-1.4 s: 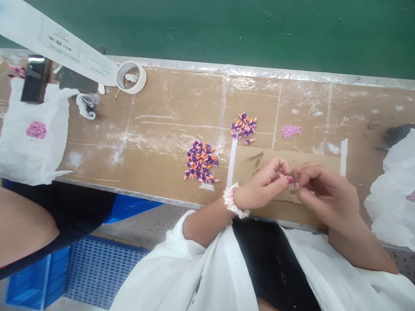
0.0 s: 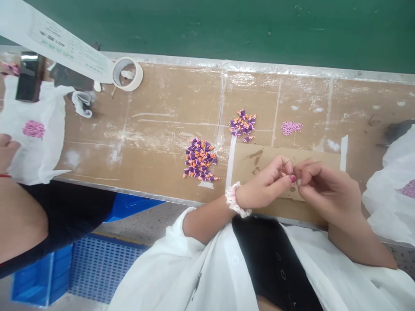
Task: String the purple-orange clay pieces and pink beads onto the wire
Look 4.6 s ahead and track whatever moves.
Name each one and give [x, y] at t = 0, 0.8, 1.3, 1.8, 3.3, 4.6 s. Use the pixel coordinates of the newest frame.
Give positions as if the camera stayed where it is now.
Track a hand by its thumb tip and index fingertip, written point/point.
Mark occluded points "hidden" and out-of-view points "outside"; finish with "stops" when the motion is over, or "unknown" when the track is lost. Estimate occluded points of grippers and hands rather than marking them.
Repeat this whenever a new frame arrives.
purple-orange clay piece: [292, 178] [294, 177] [295, 178] [294, 177] [299, 187] hidden
left hand: [301, 178]/[287, 178] [305, 179]/[288, 176] [304, 182]/[287, 178] [299, 178]/[287, 178] [293, 190]/[293, 190] [260, 147]/[261, 139]
right hand: [300, 185]/[304, 189] [302, 184]/[306, 190] [302, 185]/[306, 191] [302, 187]/[307, 196] [302, 188]/[304, 192] [304, 133]/[299, 138]

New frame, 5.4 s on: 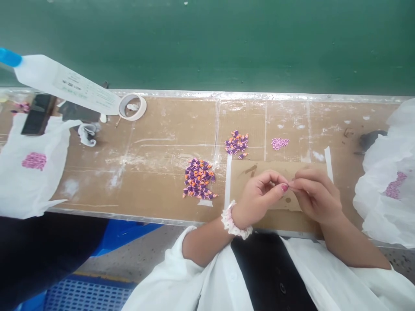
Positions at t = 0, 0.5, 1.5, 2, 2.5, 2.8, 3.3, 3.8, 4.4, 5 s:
purple-orange clay piece: hidden hidden hidden hidden hidden [230, 164] [268, 180] [279, 188] stops
left hand: [292, 186]/[286, 191] [288, 188]/[288, 192] [278, 189]/[276, 183] [208, 170]/[209, 171] [205, 167]/[209, 170] [236, 167]/[230, 170] [274, 176]/[266, 183] [283, 185]/[277, 189] [285, 188]/[277, 192] [284, 189]/[278, 191]
right hand: [294, 185]/[290, 191] [294, 192]/[304, 179] [295, 193]/[293, 184] [298, 185]/[298, 178] [289, 192]/[279, 188] [288, 192]/[277, 188] [291, 188]/[291, 189] [288, 194]/[295, 201] [288, 198]/[293, 205] [289, 194]/[295, 199]

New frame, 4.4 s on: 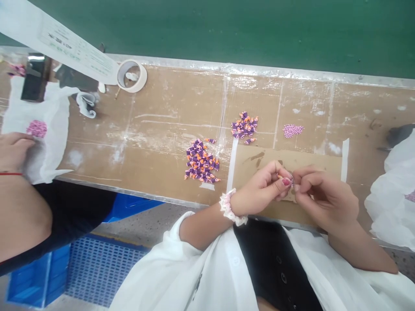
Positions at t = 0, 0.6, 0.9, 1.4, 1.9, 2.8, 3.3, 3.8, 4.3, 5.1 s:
purple-orange clay piece: [289, 181] [290, 179] [284, 174] [277, 177] [262, 151] [298, 175] [294, 176] [245, 132] hidden hidden
thin metal wire: [293, 183] [295, 180] [303, 165] [302, 157] [299, 144] hidden hidden [298, 134] hidden hidden
left hand: [297, 180]/[286, 183] [295, 180]/[287, 182] [283, 170]/[280, 174] [276, 172]/[272, 176] [261, 147]/[259, 150] [293, 175]/[292, 178] [290, 176]/[289, 180] [245, 141]/[250, 123] [273, 155]/[278, 148] [302, 180]/[296, 184]
right hand: [296, 190]/[302, 198] [298, 186]/[306, 192] [305, 173]/[312, 169] [304, 165]/[308, 164] [304, 151]/[299, 149] [297, 181]/[301, 184] [297, 180]/[298, 184] [302, 139]/[296, 136] [307, 136]/[302, 139] [302, 184]/[308, 181]

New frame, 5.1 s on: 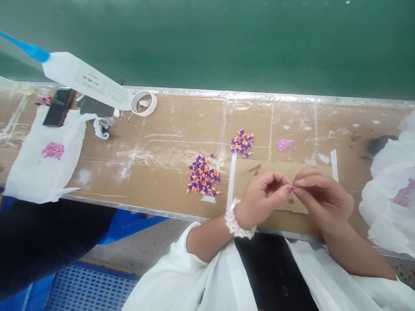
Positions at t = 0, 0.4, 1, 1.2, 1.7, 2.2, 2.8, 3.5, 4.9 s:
left hand: [293, 187]/[289, 192] [294, 190]/[290, 196] [294, 190]/[291, 195] [292, 190]/[289, 194] [293, 191]/[293, 196] [212, 153]/[208, 162] [218, 152]/[210, 157] [209, 152]/[213, 152] [289, 184]/[281, 190]
right hand: [295, 192]/[297, 188] [298, 194]/[303, 191] [298, 192]/[306, 187] [297, 192]/[305, 190] [297, 193]/[303, 191] [306, 183]/[311, 183] [291, 193]/[290, 197] [294, 187]/[296, 193] [291, 195]/[300, 204]

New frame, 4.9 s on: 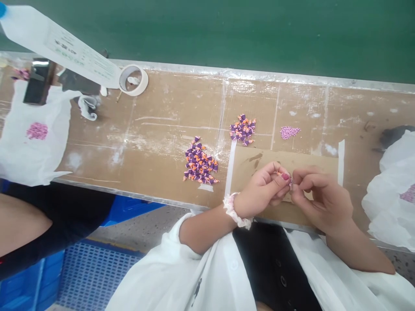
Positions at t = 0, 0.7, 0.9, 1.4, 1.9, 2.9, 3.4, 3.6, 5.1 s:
purple-orange clay piece: [288, 179] [282, 176] [255, 135] hidden hidden hidden hidden hidden hidden
left hand: [294, 175]/[283, 181] [288, 171]/[277, 176] [260, 140]/[257, 143] [271, 157]/[271, 143] [293, 170]/[287, 175] [299, 173]/[295, 180] [299, 180]/[303, 180] [295, 182]/[299, 182] [213, 166]/[216, 168]
right hand: [294, 187]/[303, 197] [290, 183]/[288, 186] [307, 147]/[302, 147] [302, 139]/[298, 143] [294, 172]/[293, 177] [304, 180]/[315, 178] [303, 181]/[314, 184] [301, 181]/[310, 183] [302, 180]/[303, 187]

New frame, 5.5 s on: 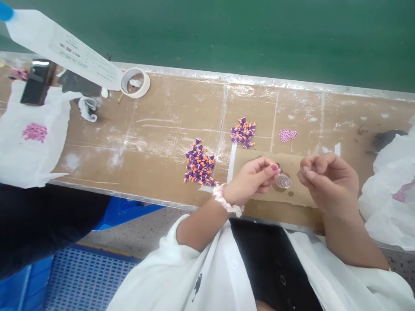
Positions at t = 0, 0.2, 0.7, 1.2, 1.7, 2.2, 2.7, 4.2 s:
purple-orange clay piece: [275, 166] [290, 174] [293, 176] [289, 173] [288, 175] [266, 148] [249, 136] hidden
thin metal wire: hidden hidden hidden hidden hidden [295, 152] [291, 142] hidden
left hand: [285, 168]/[273, 175] [300, 173]/[287, 180] [301, 173]/[289, 180] [305, 175]/[289, 180] [304, 178]/[286, 180] [271, 150]/[268, 154] [249, 142]/[249, 132] [308, 188]/[302, 191]
right hand: [303, 173]/[319, 177] [305, 174]/[320, 178] [300, 185]/[309, 186] [299, 189]/[303, 193] [299, 188]/[301, 192] [302, 157]/[297, 154] [297, 147]/[291, 144] [306, 189]/[310, 187]

